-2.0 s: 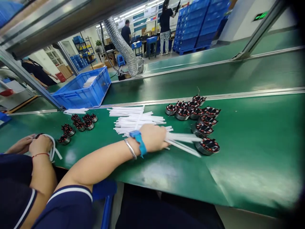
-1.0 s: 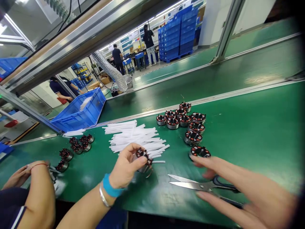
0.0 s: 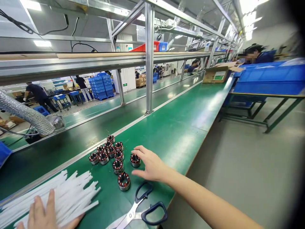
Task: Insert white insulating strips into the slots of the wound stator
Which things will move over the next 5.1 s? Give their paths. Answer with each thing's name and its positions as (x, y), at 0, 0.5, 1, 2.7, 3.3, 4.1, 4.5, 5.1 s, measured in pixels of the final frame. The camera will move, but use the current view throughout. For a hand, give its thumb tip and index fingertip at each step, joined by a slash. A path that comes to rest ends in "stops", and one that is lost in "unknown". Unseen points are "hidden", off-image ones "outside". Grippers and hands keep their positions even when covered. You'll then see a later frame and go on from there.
wound stator: (124, 181) (120, 174) (123, 152) hidden hidden hidden hidden hidden
white insulating strip: hidden hidden hidden hidden hidden (93, 200) (91, 211) (88, 228)
right hand: (133, 174)/(131, 154) (111, 184)/(107, 168) (120, 159)/(117, 151) unknown

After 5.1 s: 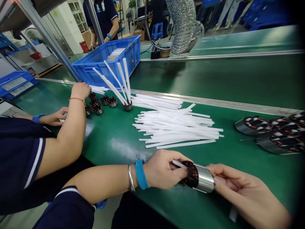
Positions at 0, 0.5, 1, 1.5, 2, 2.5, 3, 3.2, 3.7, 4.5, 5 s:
wound stator: (198, 177) (201, 183) (204, 188) (198, 195) (187, 179) (197, 178) (194, 180) (196, 187) (197, 190) (201, 202) (190, 173)
white insulating strip: (217, 181) (224, 190) (228, 196) (250, 224) (289, 220) outside (243, 221) (236, 219) (235, 219) outside outside
white insulating strip: hidden hidden hidden hidden (192, 156) (223, 188) (211, 184) (214, 190) (235, 208) outside (282, 227)
bunch of white insulating strips: hidden hidden hidden hidden hidden hidden hidden hidden hidden (186, 145) (294, 206)
left hand: (190, 174)/(198, 168) (187, 179)/(200, 172) (191, 185)/(197, 179) (192, 193)/(199, 189) (202, 191)/(197, 176) (192, 183)/(204, 170) (183, 178)/(197, 170) (184, 181)/(192, 176) (186, 187)/(195, 179) (197, 200)/(200, 189) (203, 179)/(197, 167)
right hand: (202, 179)/(202, 177) (204, 183)/(213, 192) (203, 182)/(227, 200) (190, 157)/(189, 155) (194, 159)/(195, 160) (216, 186)/(220, 187) (195, 181)/(202, 182) (195, 182)/(208, 194) (205, 180)/(216, 193) (180, 146)/(176, 146) (248, 188)/(264, 200)

